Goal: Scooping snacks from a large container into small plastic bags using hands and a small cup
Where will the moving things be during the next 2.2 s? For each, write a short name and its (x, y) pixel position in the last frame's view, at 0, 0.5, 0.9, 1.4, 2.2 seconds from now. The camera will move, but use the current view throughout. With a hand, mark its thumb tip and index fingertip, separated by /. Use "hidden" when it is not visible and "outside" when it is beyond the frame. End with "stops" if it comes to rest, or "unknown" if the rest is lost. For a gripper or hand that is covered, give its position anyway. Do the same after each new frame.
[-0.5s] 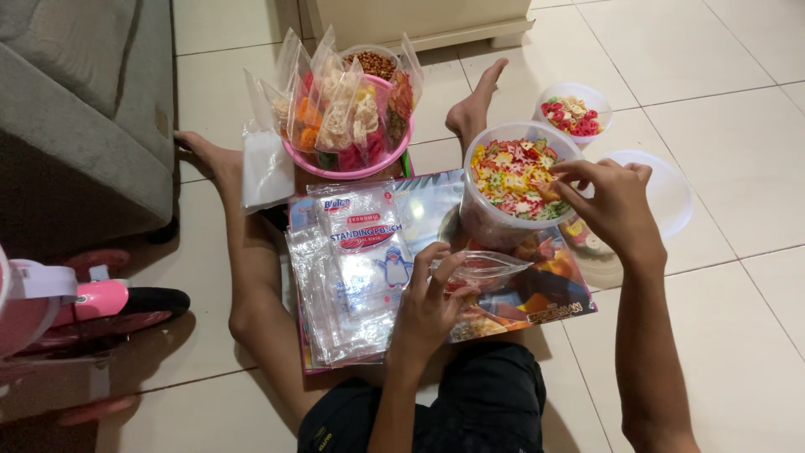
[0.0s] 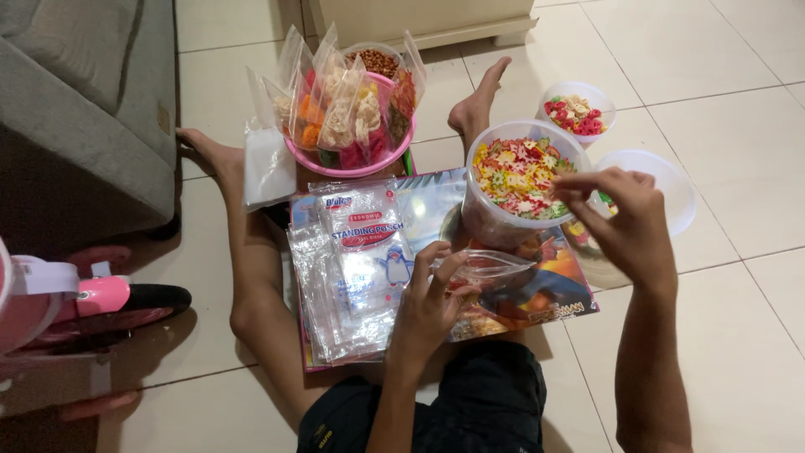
right hand: (558, 200)/(557, 186) (498, 268)/(492, 258) (548, 190)/(546, 169) (548, 187)/(548, 168) (495, 262)/(485, 258)

